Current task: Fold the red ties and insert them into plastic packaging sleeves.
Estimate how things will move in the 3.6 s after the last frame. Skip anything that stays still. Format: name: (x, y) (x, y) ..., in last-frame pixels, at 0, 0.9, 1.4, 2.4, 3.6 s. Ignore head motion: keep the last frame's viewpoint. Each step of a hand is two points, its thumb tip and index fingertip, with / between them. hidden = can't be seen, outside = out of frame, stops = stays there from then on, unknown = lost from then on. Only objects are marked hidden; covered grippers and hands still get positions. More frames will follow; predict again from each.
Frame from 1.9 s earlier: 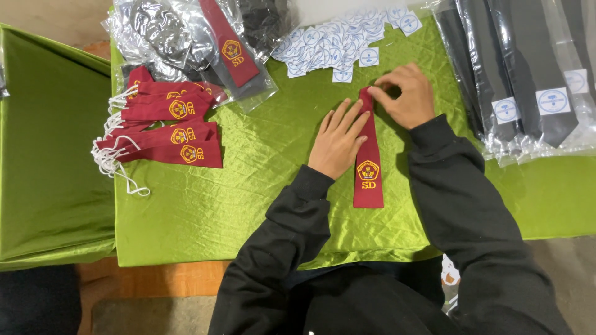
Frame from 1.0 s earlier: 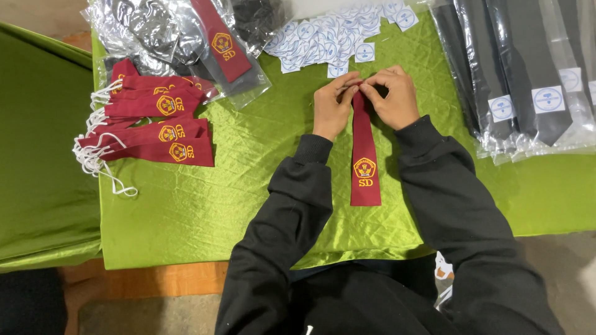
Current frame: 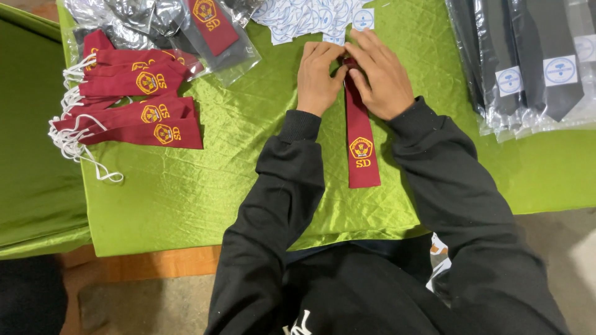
red tie with yellow SD emblem: (359, 126) (346, 128) (356, 124) (352, 127) (351, 127)
left hand: (345, 64)/(345, 52) (344, 66)/(336, 71) (332, 55)/(337, 59) (339, 62)/(337, 57) (328, 73)/(335, 35)
right hand: (352, 69)/(347, 43) (347, 224)/(340, 184) (352, 61)/(356, 53) (345, 56)/(353, 61) (336, 136)/(334, 97)

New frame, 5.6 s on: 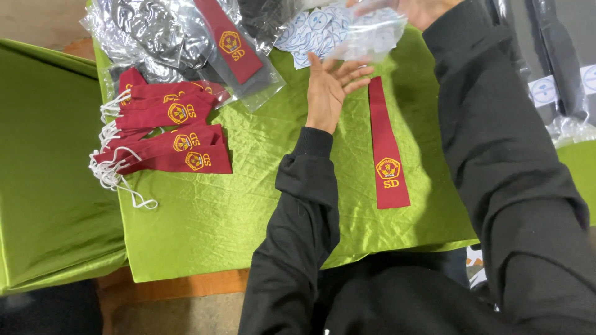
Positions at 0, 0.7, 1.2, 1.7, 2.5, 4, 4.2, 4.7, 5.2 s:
red tie with yellow SD emblem: (385, 144) (385, 144) (385, 144) (376, 146) (372, 142) (367, 149) (367, 152) (360, 133) (360, 132)
clear plastic sleeve: hidden (379, 35) (355, 36) (342, 39) (354, 28) (344, 46) (345, 53) (351, 63) (349, 77)
left hand: (317, 56)/(349, 43) (358, 68)/(339, 41) (349, 65)/(325, 42) (346, 62)/(325, 43) (349, 68)/(333, 48) (347, 88)/(333, 51) (367, 104)/(327, 63) (347, 106)/(311, 81) (346, 117)/(343, 115)

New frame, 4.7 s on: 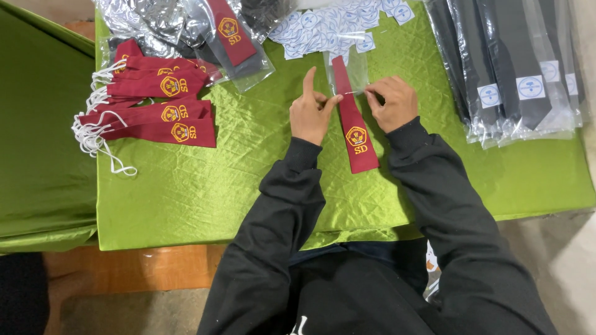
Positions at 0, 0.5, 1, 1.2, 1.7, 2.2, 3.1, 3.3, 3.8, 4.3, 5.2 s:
red tie with yellow SD emblem: (351, 114) (351, 115) (352, 108) (344, 107) (350, 98) (352, 97) (326, 89) (336, 96) (337, 101) (338, 93) (339, 96)
clear plastic sleeve: (346, 58) (343, 73) (345, 84) (336, 93) (345, 95) (350, 97) (328, 89) (339, 94) stops
left hand: (340, 96)/(309, 69) (337, 109)/(335, 107) (346, 131)/(341, 130) (346, 147)/(342, 146) (349, 158)/(346, 156) (349, 161)/(344, 160) (292, 147)/(297, 135) (309, 155)/(313, 142) (306, 157)/(298, 152) (304, 159)/(301, 147) (311, 162)/(308, 142)
right hand: (367, 90)/(366, 91) (360, 138)/(363, 121) (357, 163)/(361, 150) (360, 161)/(372, 146) (357, 151)/(367, 135) (359, 152)/(363, 146) (334, 187)/(333, 179) (334, 157)/(326, 146) (344, 135)/(343, 115) (347, 131)/(349, 112) (358, 83)/(361, 58)

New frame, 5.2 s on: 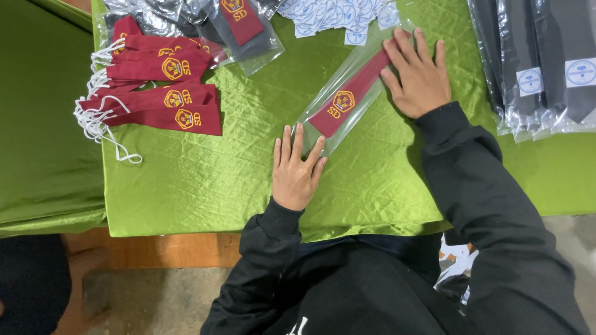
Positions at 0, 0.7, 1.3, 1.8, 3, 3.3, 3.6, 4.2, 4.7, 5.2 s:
red tie with yellow SD emblem: (359, 87) (374, 98) (394, 98) outside outside (226, 6) stops
clear plastic sleeve: (357, 89) (371, 104) (389, 103) (258, 3) outside (233, 20) stops
red tie with yellow SD emblem: (159, 119) (159, 119) (159, 119) (159, 119) (159, 119) (159, 119) (154, 120) (245, 107) (355, 84) (357, 85)
left hand: (324, 158)/(322, 137) (320, 146)/(304, 120) (375, 128)/(364, 100) (236, 21)/(232, 13) (247, 33)/(217, 23) (212, 71)/(190, 66) (214, 112)/(193, 108) (288, 93)/(287, 95) (351, 91)/(351, 71) (333, 88)/(332, 69)
right hand: (381, 71)/(386, 41) (391, 50)/(402, 39) (406, 47)/(416, 24) (425, 34)/(411, 25) (403, 46)/(398, 40) (413, 42)/(407, 47) (410, 44)/(403, 49) (392, 56)/(383, 67) (408, 59)/(408, 51) (373, 86)/(375, 55)

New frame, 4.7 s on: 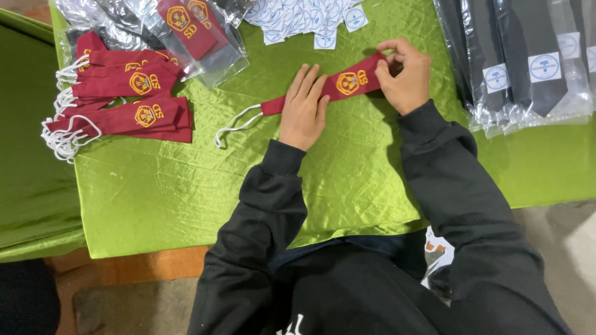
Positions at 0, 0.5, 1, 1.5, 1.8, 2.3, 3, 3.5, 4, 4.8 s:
red tie with yellow SD emblem: (326, 90) (327, 92) (329, 90) (328, 90) (331, 84) (339, 89) (341, 88) (336, 90) (344, 90) (338, 91)
left hand: (327, 95)/(325, 75) (309, 93)/(306, 74) (328, 108)/(305, 76) (289, 101)/(279, 89) (272, 95)/(278, 101) (318, 109)/(329, 84) (344, 117)/(326, 80) (292, 100)/(286, 100) (258, 97)/(270, 97) (323, 111)/(291, 80)
right hand: (381, 60)/(380, 52) (348, 88)/(347, 58) (349, 93)/(356, 58) (372, 83)/(385, 61) (386, 73)/(388, 62) (358, 97)/(340, 82) (336, 100)/(328, 71) (376, 84)/(393, 77) (408, 61)/(396, 61) (368, 82)/(376, 49)

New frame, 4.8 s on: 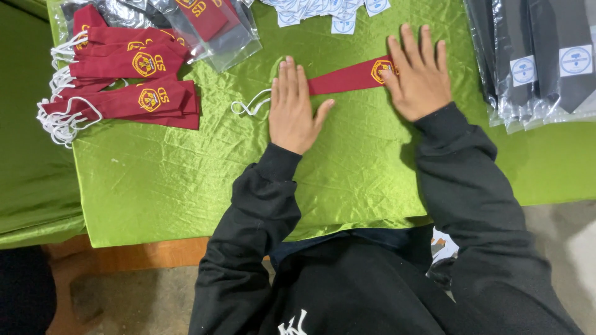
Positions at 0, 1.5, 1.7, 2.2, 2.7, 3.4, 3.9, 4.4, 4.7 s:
red tie with yellow SD emblem: (352, 78) (358, 105) (343, 125) (357, 123) (342, 118) (341, 120) (340, 122) (341, 120) (363, 115)
left hand: (331, 100)/(299, 66) (327, 90)/(339, 87) (336, 97)/(342, 97) (362, 131)/(381, 137) (331, 92)/(326, 81) (346, 66)/(342, 53) (348, 70)/(346, 73) (353, 76)/(347, 63) (365, 109)/(367, 103)
right hand: (381, 70)/(390, 36) (327, 94)/(333, 79) (330, 100)/(326, 83) (379, 38)/(380, 43) (352, 48)/(354, 51) (340, 56)/(343, 57) (340, 57)/(339, 56) (343, 50)/(345, 55) (356, 35)/(357, 42)

